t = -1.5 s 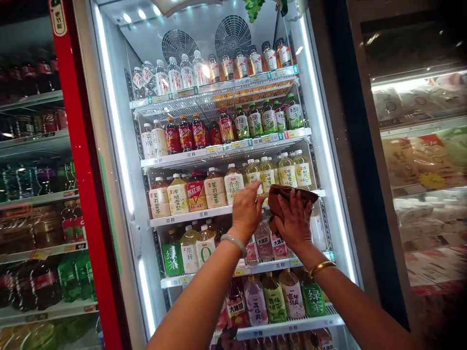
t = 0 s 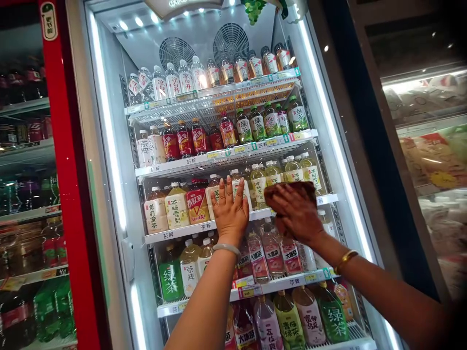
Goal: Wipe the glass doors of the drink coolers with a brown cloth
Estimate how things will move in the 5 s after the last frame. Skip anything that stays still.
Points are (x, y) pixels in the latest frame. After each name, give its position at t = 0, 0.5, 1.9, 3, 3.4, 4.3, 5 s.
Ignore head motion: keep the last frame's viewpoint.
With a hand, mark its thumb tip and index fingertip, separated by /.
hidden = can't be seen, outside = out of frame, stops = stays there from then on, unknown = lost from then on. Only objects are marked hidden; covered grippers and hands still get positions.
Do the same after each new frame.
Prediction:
brown cloth: (292, 200) (302, 198) (266, 206) (233, 211) (222, 201) (192, 199) (179, 218)
left hand: (243, 198)/(242, 179) (242, 197)/(241, 179) (241, 202)/(239, 183) (204, 205)/(202, 188) (205, 206)/(202, 189) (173, 207)/(171, 189) (149, 219)/(149, 199)
right hand: (280, 211)/(270, 195) (292, 208)/(283, 191) (256, 217)/(246, 198) (225, 228)/(214, 209) (214, 214)/(205, 195) (182, 213)/(174, 192) (172, 234)/(156, 217)

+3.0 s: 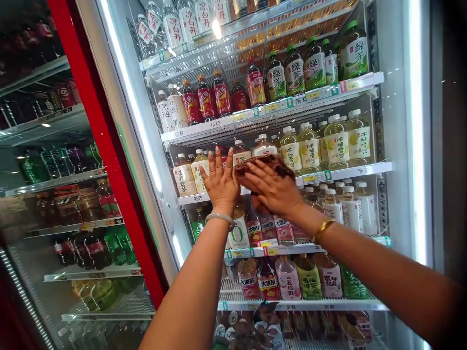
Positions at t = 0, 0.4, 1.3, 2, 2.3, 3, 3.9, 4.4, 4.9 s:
brown cloth: (266, 175) (253, 163) (221, 161) (210, 180) (193, 174) (196, 190) (201, 216) (213, 223) (231, 226)
left hand: (233, 169)/(231, 150) (233, 170)/(230, 151) (201, 170)/(198, 151) (180, 180)/(178, 161) (181, 185)/(178, 168) (182, 197)/(176, 180) (188, 217)/(183, 202) (196, 226)/(187, 210) (211, 229)/(200, 214)
right hand: (256, 191)/(245, 172) (244, 177)/(236, 157) (211, 175)/(203, 154) (203, 194)/(188, 178) (184, 190)/(174, 170) (193, 206)/(179, 190) (196, 233)/(184, 216) (209, 241)/(196, 225) (226, 242)/(212, 226)

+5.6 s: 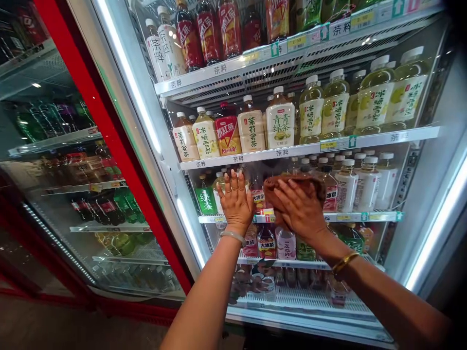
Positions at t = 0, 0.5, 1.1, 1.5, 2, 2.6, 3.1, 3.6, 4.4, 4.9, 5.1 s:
brown cloth: (294, 194) (311, 188) (301, 176) (323, 182) (317, 184) (321, 176) (340, 169) (335, 169) (364, 189) (390, 184) (430, 165)
left hand: (246, 190)/(239, 171) (247, 190)/(240, 171) (247, 190)/(239, 170) (247, 190)/(239, 171) (247, 190)/(237, 170) (278, 187)/(269, 168) (290, 183)/(282, 163) (291, 183)/(283, 164) (321, 191)/(320, 169) (346, 190)/(346, 167) (371, 178)/(373, 151)
right hand: (279, 205)/(273, 187) (284, 201)/(284, 181) (278, 193)/(277, 170) (295, 199)/(297, 178) (292, 198)/(293, 178) (301, 194)/(300, 172) (316, 189)/(319, 167) (312, 186)/(315, 163) (340, 204)/(343, 184) (365, 199)/(368, 179) (389, 183)/(404, 157)

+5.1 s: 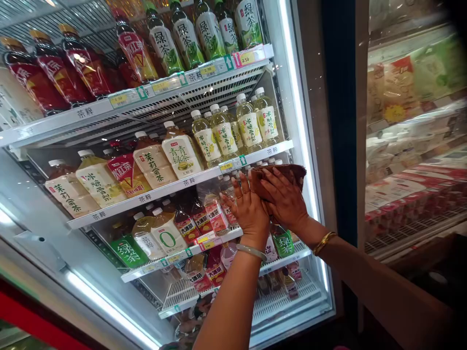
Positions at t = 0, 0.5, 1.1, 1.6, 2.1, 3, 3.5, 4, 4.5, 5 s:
brown cloth: (279, 183) (310, 183) (315, 206) (310, 222) (291, 234) (262, 243) (237, 256) (207, 264) (188, 272) (166, 284)
left hand: (257, 197)/(249, 176) (287, 200)/(283, 181) (283, 219)/(281, 202) (281, 237)/(279, 223) (265, 246)/(263, 232) (233, 259)/(227, 248) (214, 269)/(207, 255) (191, 276)/(183, 261) (167, 285)/(156, 270) (147, 294)/(134, 281)
right hand: (265, 201)/(260, 181) (293, 197)/(291, 180) (295, 220)/(293, 204) (294, 238)/(293, 223) (276, 249)/(274, 239) (244, 260)/(243, 247) (223, 272)/(218, 260) (195, 283)/(188, 271) (173, 289)/(166, 277) (152, 302)/(144, 289)

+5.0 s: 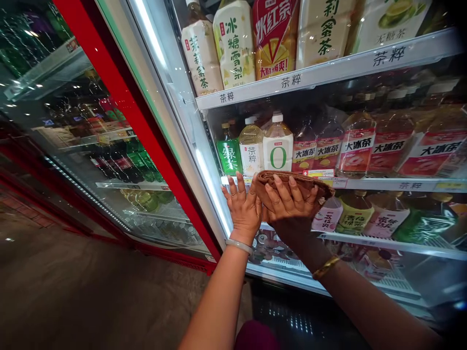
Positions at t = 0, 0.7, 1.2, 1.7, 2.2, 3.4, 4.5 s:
brown cloth: (290, 193) (249, 193) (235, 181) (226, 167) (208, 136) (165, 5) outside
left hand: (254, 195)/(253, 175) (228, 191)/(222, 173) (216, 176)/(210, 157) (206, 166)/(194, 144) (193, 154)/(177, 128) (144, 66)/(125, 25) outside
right hand: (265, 203)/(266, 186) (234, 205)/(228, 188) (222, 195)/(214, 177) (216, 185)/(201, 164) (199, 159)/(179, 133) (156, 55)/(123, 2) outside

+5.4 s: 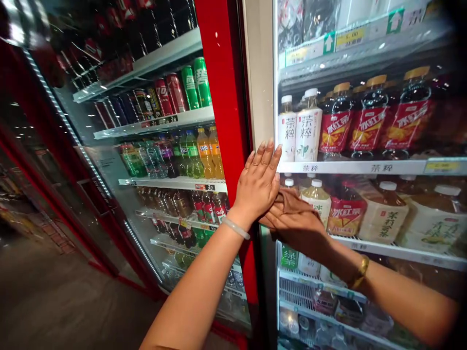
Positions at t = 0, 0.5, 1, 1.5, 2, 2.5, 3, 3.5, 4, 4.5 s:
brown cloth: (293, 209) (288, 227) (286, 259) (290, 171) (378, 42) outside outside outside outside outside
left hand: (276, 173)/(281, 145) (266, 233)/(267, 212) (269, 269)/(275, 249) (260, 183)/(259, 154) (280, 68)/(277, 7) (321, 14)/outside outside outside outside outside
right hand: (275, 219)/(258, 207) (270, 233)/(263, 218) (277, 270)/(270, 257) (270, 181)/(259, 160) (326, 68)/(323, 12) (370, 32)/outside outside outside outside outside

